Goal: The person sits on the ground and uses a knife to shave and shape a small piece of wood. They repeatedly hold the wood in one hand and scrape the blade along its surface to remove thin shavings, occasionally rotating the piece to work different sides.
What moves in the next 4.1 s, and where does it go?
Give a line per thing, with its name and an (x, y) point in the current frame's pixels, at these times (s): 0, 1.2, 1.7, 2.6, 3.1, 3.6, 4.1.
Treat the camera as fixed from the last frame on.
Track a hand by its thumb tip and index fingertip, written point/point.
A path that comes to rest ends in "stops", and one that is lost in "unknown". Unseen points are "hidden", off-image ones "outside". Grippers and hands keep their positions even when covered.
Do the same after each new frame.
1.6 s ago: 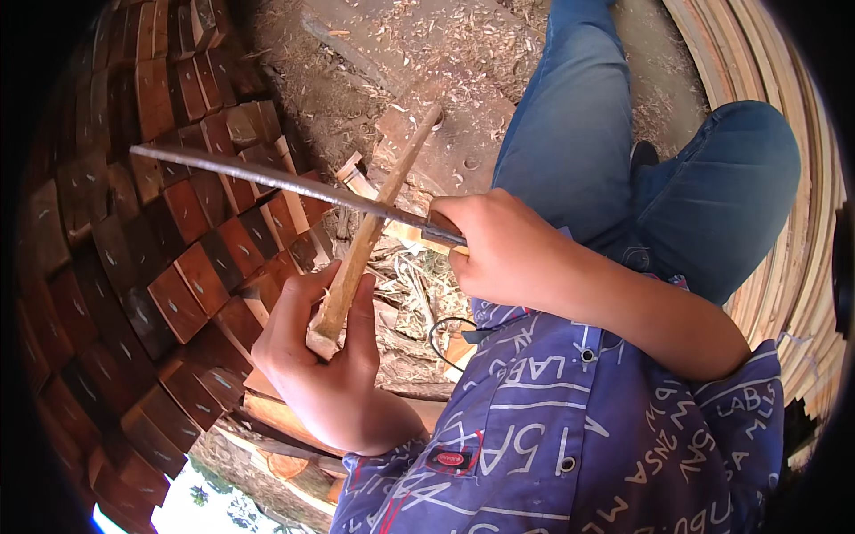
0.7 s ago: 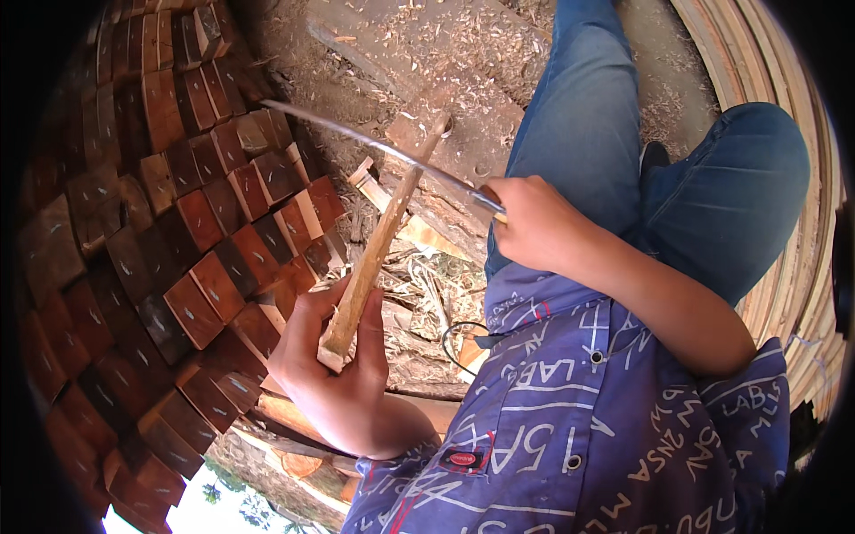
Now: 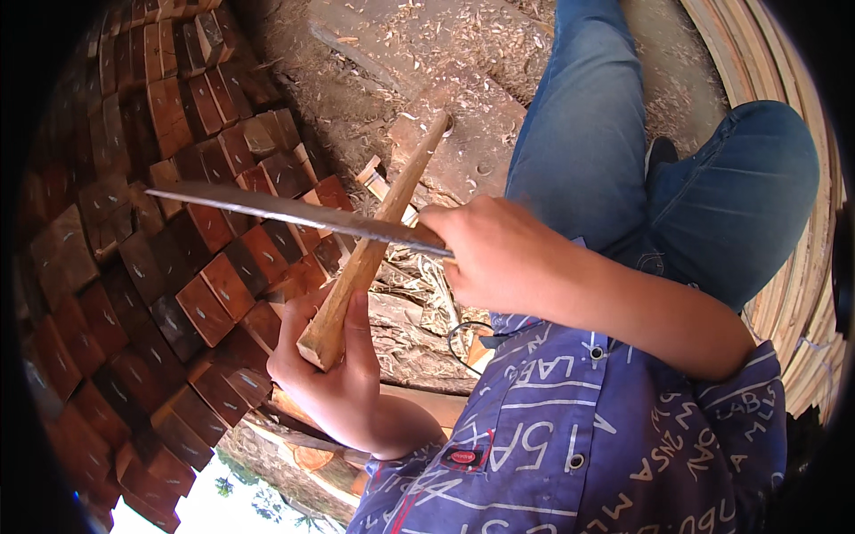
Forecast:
long knife with wooden handle: (341, 222) (341, 254) (389, 197) (347, 242) (355, 231) (349, 236) (403, 189)
tapered wood piece: (375, 240) (416, 261) (407, 258) (398, 258) stops
left hand: (349, 290)/(331, 291) (391, 312)/(358, 321) (386, 316)/(351, 327) (357, 321)/(324, 329) (361, 328)/(330, 334) (366, 325)/(336, 335) (366, 328)/(336, 338)
right hand: (458, 257)/(441, 239) (482, 299)/(471, 284) (512, 261)/(499, 250) (482, 291)/(471, 276) (486, 286)/(473, 269) (484, 282)/(471, 268) (505, 242)/(495, 227)

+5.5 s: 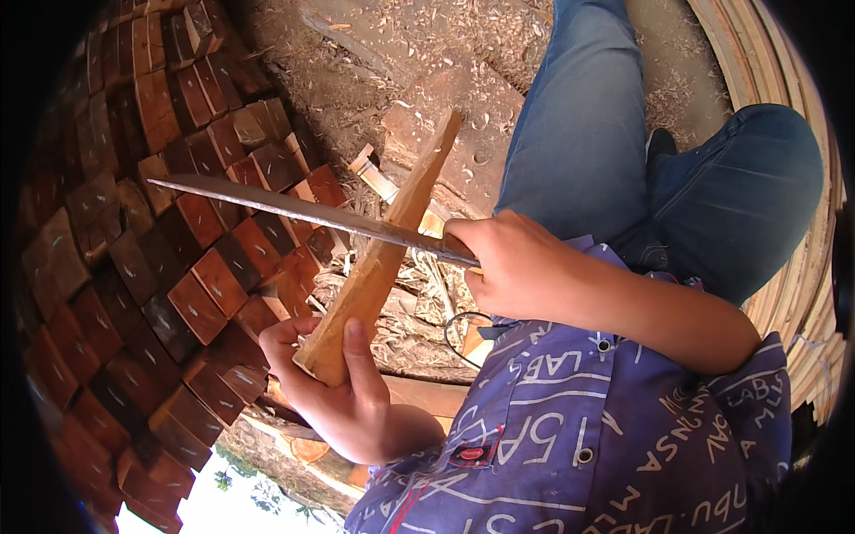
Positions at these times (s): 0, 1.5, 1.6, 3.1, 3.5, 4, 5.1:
long knife with wooden handle: (347, 222) (349, 243) (343, 232) (575, 96) stops
tapered wood piece: (389, 246) (409, 252) (405, 252) (355, 188) (339, 164) (336, 158) (330, 183)
left hand: (350, 316)/(319, 327) (382, 322)/(342, 325) (386, 321)/(345, 323) (330, 172)/(265, 135) (297, 114)/(255, 96) (264, 104)/(254, 94) (291, 191)/(256, 160)
right hand: (481, 275)/(465, 258) (496, 274)/(478, 256) (501, 259)/(483, 240) (642, 190)/(644, 182) (645, 193)/(640, 169) (648, 193)/(637, 156) (652, 190)/(650, 170)

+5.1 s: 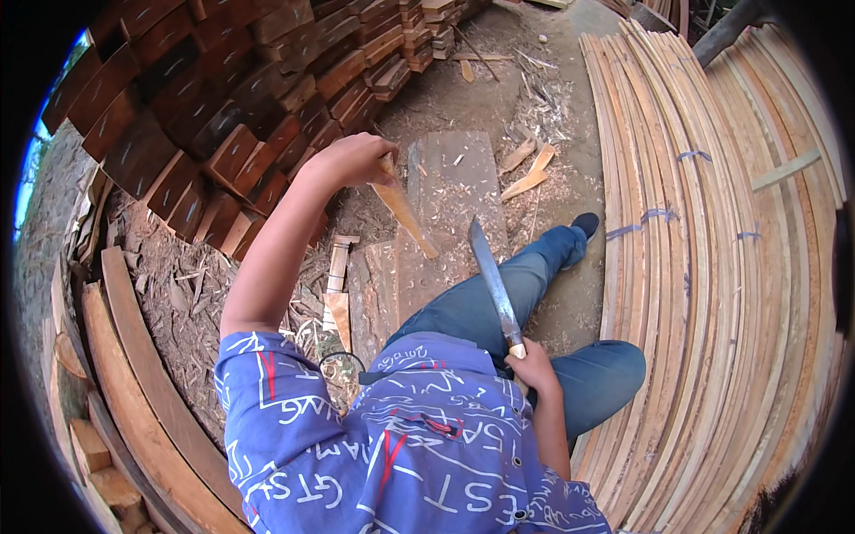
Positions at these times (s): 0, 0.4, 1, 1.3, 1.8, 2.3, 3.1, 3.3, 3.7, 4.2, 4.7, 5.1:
long knife with wooden handle: (497, 287) (496, 288) (495, 288) (474, 264) (400, 241) (388, 235) (377, 227) (381, 226) (372, 225) (357, 232) (394, 230) (416, 239)
tapered wood piece: (398, 204) (401, 212) (396, 227) (403, 236) (410, 241) (408, 247) stops
left hand: (389, 187)/(391, 165) (373, 188)/(392, 180) (364, 218)/(367, 206) (377, 243)/(373, 234) (388, 268)/(389, 258) (377, 281)/(392, 258) (392, 276)/(394, 254) (390, 278)/(393, 256) (382, 280)/(384, 258) (385, 285)/(387, 263) (387, 281)/(391, 257) (385, 280)/(390, 255)
right hand: (508, 359)/(513, 350) (508, 358)/(512, 350) (502, 354)/(503, 342) (479, 326)/(481, 315) (432, 305)/(438, 299) (425, 302)/(434, 295) (421, 295)/(432, 293) (419, 292)/(432, 291) (412, 290)/(427, 292) (413, 294)/(427, 295) (423, 290)/(435, 295) (433, 288)/(442, 295)

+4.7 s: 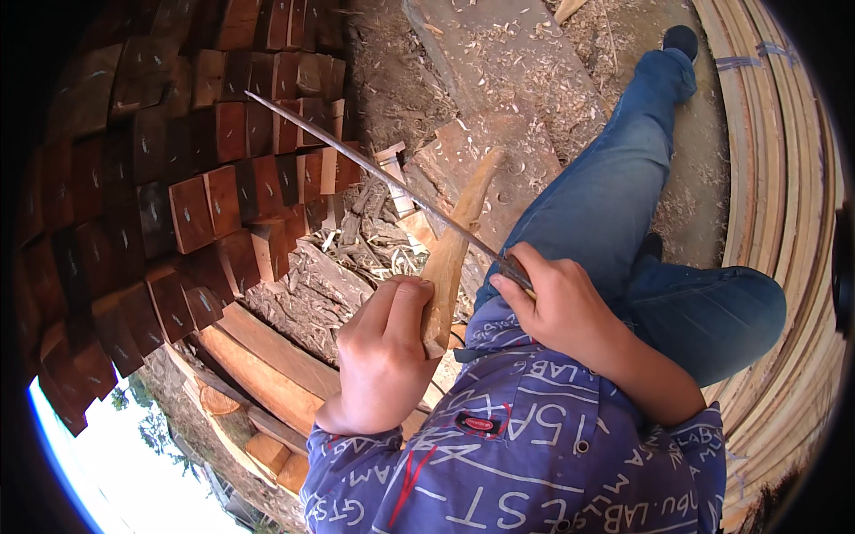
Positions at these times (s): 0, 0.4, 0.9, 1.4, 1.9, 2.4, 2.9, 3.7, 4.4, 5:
long knife with wooden handle: (417, 198) (460, 177) (414, 190) (419, 183) (424, 177) (459, 164) (432, 172) (409, 206) (399, 198) (393, 218)
tapered wood piece: (450, 247) (450, 245) (446, 243) (445, 246) (442, 241) (452, 233) (446, 237) (464, 233) (451, 233) (453, 230)
left hand: (434, 314)/(423, 289) (431, 314)/(419, 291) (441, 310)/(418, 287) (433, 305)/(413, 284) (427, 297)/(409, 277) (433, 296)/(415, 277) (440, 295)/(418, 272) (428, 304)/(436, 275) (415, 303)/(418, 267) (417, 305)/(421, 272)
right hand: (494, 284)/(515, 276) (511, 252)/(528, 248) (479, 276)/(504, 268) (491, 268)/(511, 262) (490, 255)/(511, 250) (506, 235)/(525, 237) (487, 251)/(510, 248) (496, 285)/(519, 278) (486, 273)/(512, 264) (480, 277)/(506, 264)

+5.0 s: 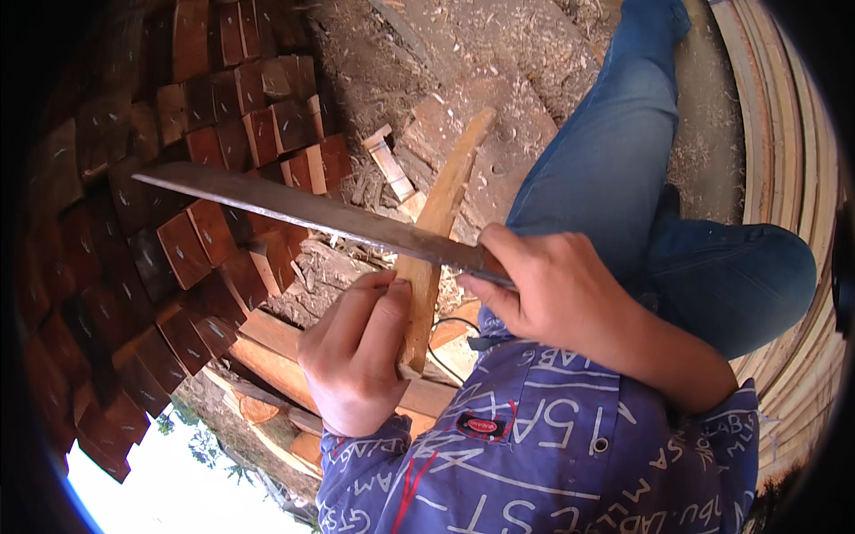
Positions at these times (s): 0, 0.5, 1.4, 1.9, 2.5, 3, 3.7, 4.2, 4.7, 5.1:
long knife with wooden handle: (367, 226) (393, 173) (440, 132) (421, 122) (400, 113) (416, 89) (373, 166) (358, 156) (377, 132) (552, 107)
tapered wood piece: (432, 231) (420, 228) (421, 218) (427, 220) (431, 214) (417, 194) (364, 262) (340, 249) (337, 243) (342, 235)
left hand: (406, 319)/(400, 286) (403, 288)/(380, 278) (410, 265)/(386, 257) (416, 246)/(385, 254) (417, 240)/(386, 244) (398, 224)/(364, 216) (351, 276)/(312, 266) (331, 267)/(293, 274) (330, 260)/(291, 269) (325, 242)/(285, 233)
right hand: (473, 275)/(502, 254) (480, 245)/(507, 233) (502, 203)/(524, 206) (488, 185)/(510, 181) (472, 172)/(490, 166) (496, 156)/(517, 157) (447, 212)/(469, 193) (431, 191)/(458, 188) (456, 181)/(478, 173) (597, 220)/(608, 212)

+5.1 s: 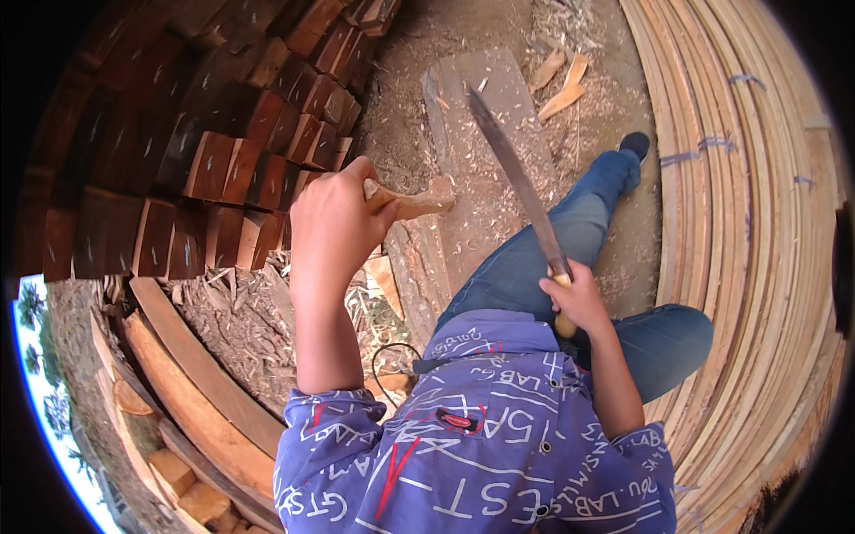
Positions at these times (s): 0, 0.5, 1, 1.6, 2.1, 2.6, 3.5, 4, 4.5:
long knife with wooden handle: (532, 203) (640, 243) (635, 250) (558, 269) stops
tapered wood piece: (405, 204) (395, 177) (395, 168) (396, 162) (394, 181) (388, 193) (439, 114) (482, 182) (530, 161)
left hand: (388, 204)/(367, 183) (386, 146)/(370, 123) (394, 117)/(378, 107) (390, 78)/(382, 78) (394, 107)/(353, 107) (362, 169)/(332, 144) (351, 124)/(368, 100) (354, 125)/(401, 87) (173, 92)/(120, 21)
right hand: (542, 283)/(549, 280) (615, 297)/(612, 273) (622, 293)/(604, 258) (572, 318)/(549, 291) (572, 312)/(550, 292) (568, 313)/(551, 293) (565, 313)/(549, 290) stops

